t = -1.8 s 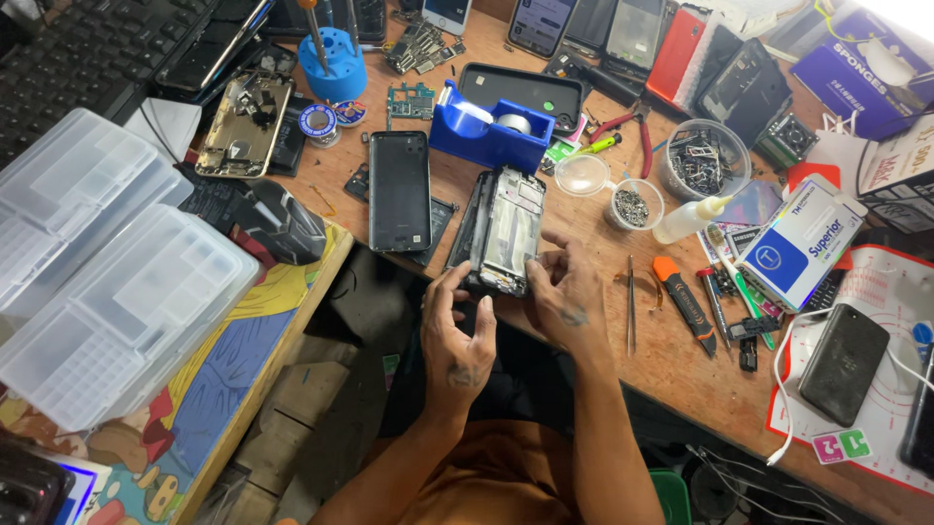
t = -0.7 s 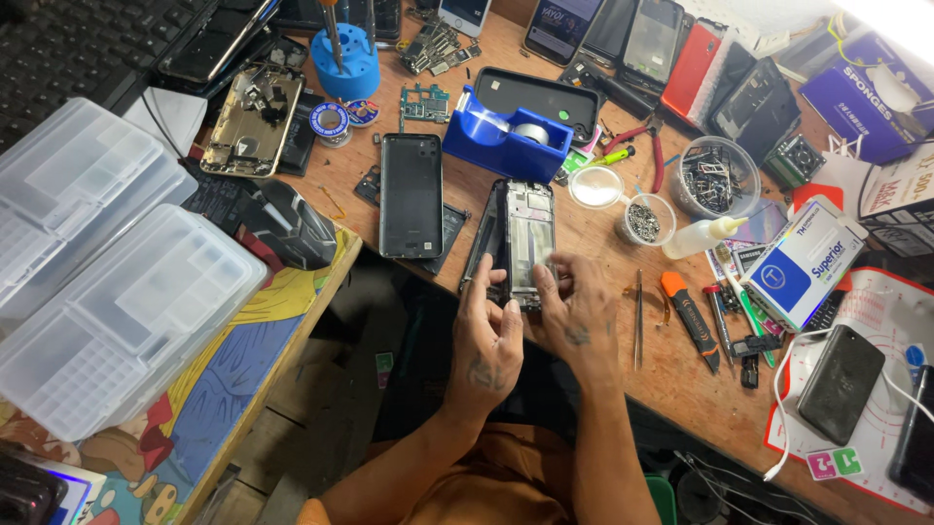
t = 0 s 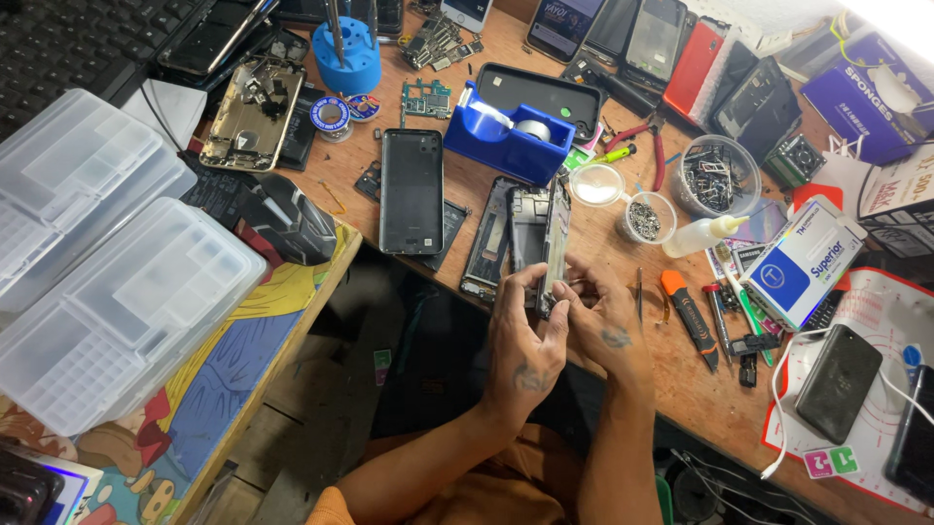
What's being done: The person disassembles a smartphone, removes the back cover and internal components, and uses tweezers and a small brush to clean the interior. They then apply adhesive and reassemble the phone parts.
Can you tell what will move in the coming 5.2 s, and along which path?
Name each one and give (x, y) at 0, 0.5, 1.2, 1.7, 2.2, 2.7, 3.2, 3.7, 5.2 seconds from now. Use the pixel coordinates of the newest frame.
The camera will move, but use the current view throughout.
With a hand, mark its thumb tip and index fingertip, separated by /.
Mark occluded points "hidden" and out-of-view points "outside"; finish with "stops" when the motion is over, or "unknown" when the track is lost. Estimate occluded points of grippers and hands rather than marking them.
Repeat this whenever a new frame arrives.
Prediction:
silver phone midframe with pale ribbons: (556, 241) (555, 246) (611, 268) (627, 270) (559, 259) (559, 233) stops
dark phone frame with screen: (492, 241) (492, 241) (492, 241) (510, 254) (481, 225) (517, 224) (609, 267) (631, 291) (624, 286)
orange flex cable: hidden hidden (515, 258) (498, 269) (459, 243) (490, 246) (558, 294) hidden (551, 300)
black phone frame with white panel: (531, 233) (515, 227) (568, 255) (578, 244) hidden hidden hidden hidden hidden
left hand: (567, 301)/(544, 265) (550, 294)/(502, 243) (498, 284)/(488, 273) (461, 289)/(450, 291) (416, 286)/(401, 276) (455, 283)/(444, 261) (536, 326)/(518, 295) (552, 268)/(576, 275) (528, 250)/(561, 251)
right hand: (554, 290)/(563, 255) (545, 291)/(572, 254) (592, 296)/(598, 268) (593, 301)/(616, 268) (522, 292)/(568, 228) (509, 270)/(545, 232) (574, 280)/(578, 261) (576, 291)/(579, 282) (565, 335)/(585, 320)

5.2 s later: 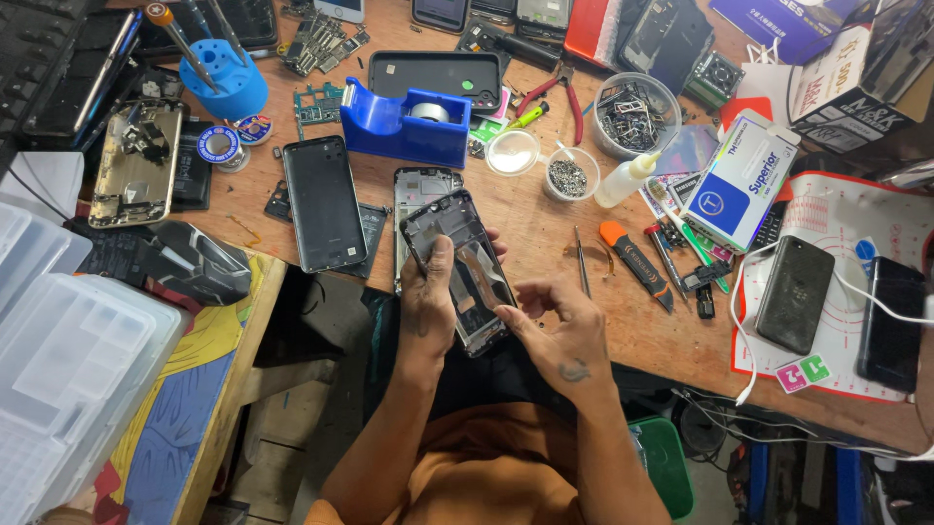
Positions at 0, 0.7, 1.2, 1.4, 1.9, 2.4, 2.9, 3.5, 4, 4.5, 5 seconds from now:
dark phone frame with screen: (460, 271) (466, 259) (468, 265) (471, 268) (469, 265) (468, 264) (490, 292) (474, 278) (461, 273) stops
orange flex cable: (477, 280) hidden hidden hidden hidden (484, 275) (507, 319) (490, 306) (489, 311) (503, 319) (503, 328)
left hand: (440, 236)/(479, 228) (503, 283)/(500, 275) (478, 276)/(501, 283) (479, 283)/(504, 287) (468, 272)/(498, 246) (479, 269)/(507, 271) (479, 297)/(506, 282) (465, 277)/(489, 272) (456, 275)/(491, 272) stops
right hand: (502, 310)/(520, 290) (496, 302)/(510, 304) (502, 312)/(510, 324) (505, 313)/(506, 328) (491, 333)/(498, 330) (477, 350)/(491, 351) (509, 273)/(498, 249) (520, 296)/(517, 294) (541, 323)/(542, 321) (551, 329)/(559, 328) (575, 337)/(594, 336)

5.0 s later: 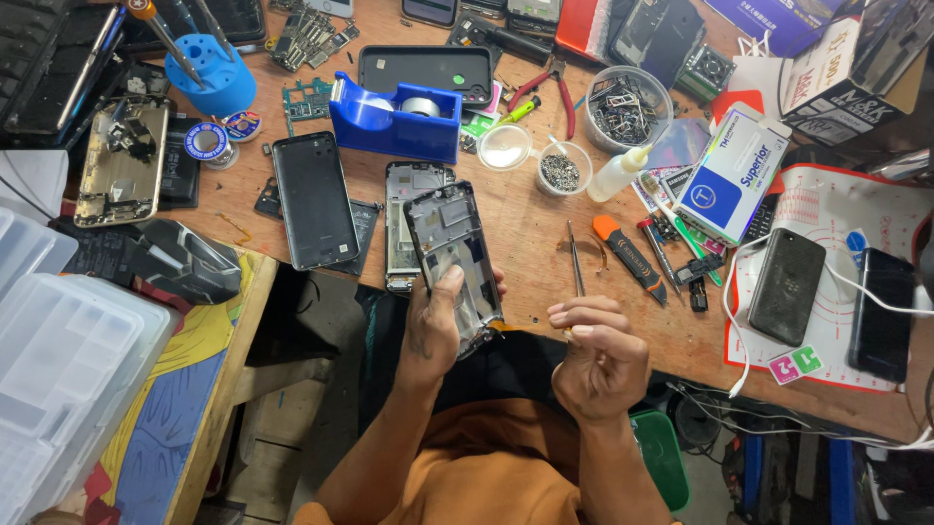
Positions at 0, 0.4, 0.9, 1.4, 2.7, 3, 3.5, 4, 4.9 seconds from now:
dark phone frame with screen: (455, 267) (464, 271) (464, 268) (462, 267) (457, 272) (458, 270) (463, 273) (458, 272) (487, 287)
orange flex cable: (498, 324) (518, 312) (512, 339) (492, 333) (584, 276) hidden hidden hidden (666, 276)
left hand: (452, 268)/(486, 264) (458, 274)/(485, 270) (463, 271)/(498, 273) (464, 277)/(494, 272) (468, 296)/(492, 270) (466, 289)/(493, 271) (471, 284)/(498, 270) (470, 285)/(492, 269) (472, 279)/(506, 274)
right hand: (569, 332)/(589, 330) (505, 303)/(523, 258) (508, 326)/(497, 317) (515, 322)/(504, 301) (573, 274)/(575, 276) (594, 249)/(607, 264) (593, 253)/(611, 234) (686, 270)/(695, 269) (593, 287)/(600, 283)

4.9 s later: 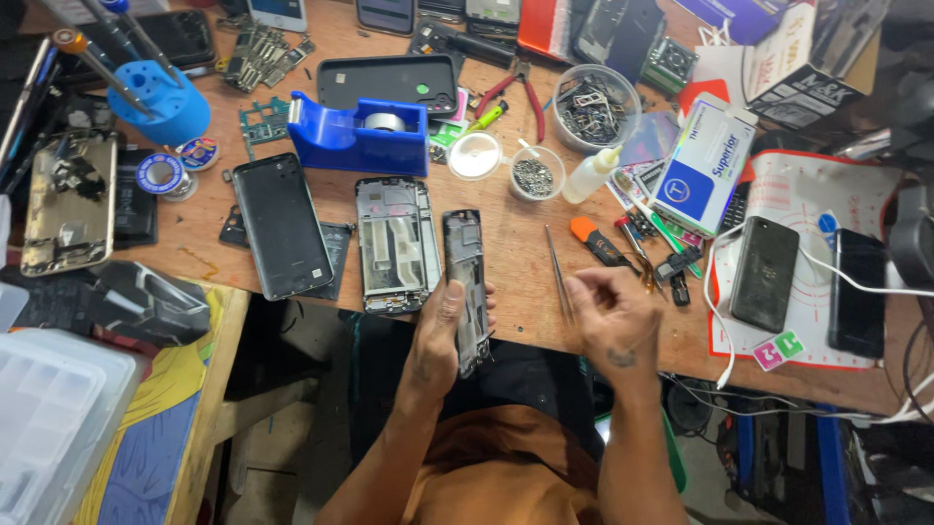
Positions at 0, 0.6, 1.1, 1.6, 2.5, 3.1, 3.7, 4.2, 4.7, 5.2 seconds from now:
dark phone frame with screen: (466, 290) (492, 295) (497, 294) (496, 296) (493, 300) (492, 302) (488, 297) (489, 298) (492, 302) (493, 306)
metal tweezers: (558, 271) (557, 256) (596, 299) (589, 290) (576, 296) (578, 288) (556, 307) (562, 300) (577, 300) (583, 296)
left hand: (449, 284)/(484, 275) (509, 300)/(479, 247) (520, 303)/(483, 247) (518, 303)/(485, 250) (515, 305)/(492, 255) (512, 305)/(492, 257) (501, 297)/(502, 267) (504, 302)/(488, 254) (511, 310)/(492, 253) (514, 318)/(494, 255)
right hand: (572, 281)/(579, 277) (558, 279)/(561, 267) (545, 307)/(567, 301) (541, 300)/(558, 296) (534, 307)/(550, 302) (537, 304)/(553, 299) (522, 312)/(538, 309) (534, 312)/(546, 307) (541, 310)/(555, 305) (536, 309)/(556, 310)

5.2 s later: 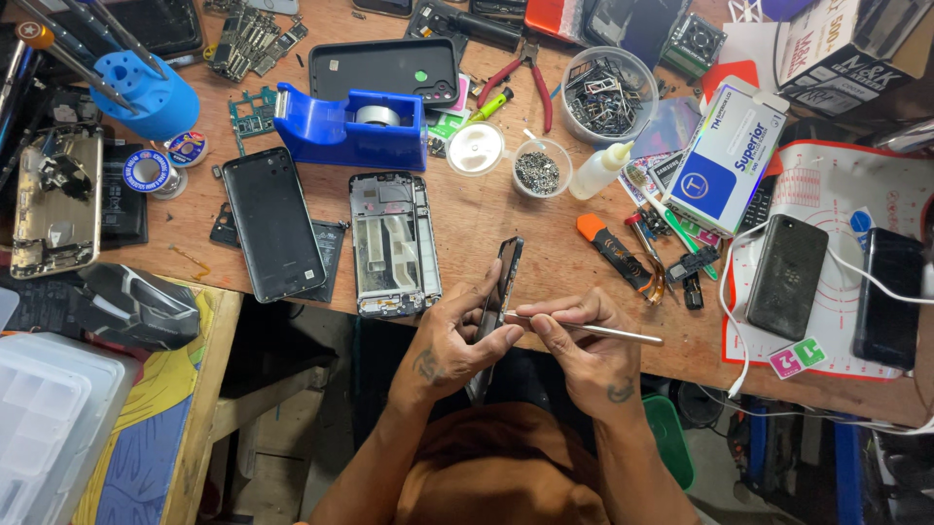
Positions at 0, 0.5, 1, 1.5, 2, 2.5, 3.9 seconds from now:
metal tweezers: (585, 327) (560, 358) (552, 354) (551, 335) (561, 328) (564, 327) (552, 349)
left hand: (517, 331)/(498, 262) (510, 319)/(495, 264) stops
right hand: (539, 321)/(561, 323) (520, 328)/(543, 337) (517, 327)/(540, 335) (522, 319)/(542, 322) (535, 319)/(549, 317) (537, 318)/(549, 315) (520, 317)/(539, 327)

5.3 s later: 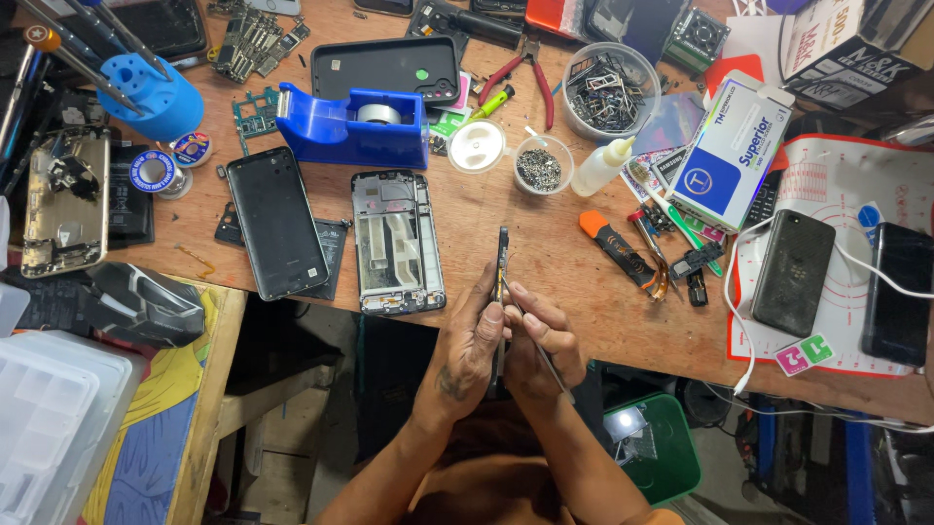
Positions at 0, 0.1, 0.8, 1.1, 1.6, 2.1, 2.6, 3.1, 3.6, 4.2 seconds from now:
dark phone frame with screen: (498, 308) (496, 307) (498, 309) (502, 310) (501, 313) (511, 320) (514, 325) (513, 332) (509, 335) (514, 327)
metal tweezers: (540, 350) (537, 350) (549, 338) (549, 328) (544, 328) (573, 308) (572, 308) (566, 306) (559, 312) (562, 304)
left hand: (497, 306)/(493, 258) (494, 306)/(493, 257) (498, 308)/(490, 259) (501, 312)/(495, 260) (474, 301)/(500, 281) (481, 301)/(518, 304) (488, 308)/(521, 290) (492, 312)/(514, 319) (486, 314)/(512, 326) (492, 307)/(518, 319)
right hand: (515, 314)/(531, 322) (506, 314)/(526, 324) (519, 308)/(538, 318) (520, 305)/(537, 312) (511, 313)/(531, 316) (534, 304)/(559, 303) (533, 304)/(557, 306) (536, 307)/(558, 305) (530, 311)/(553, 312) (534, 306)/(555, 300)

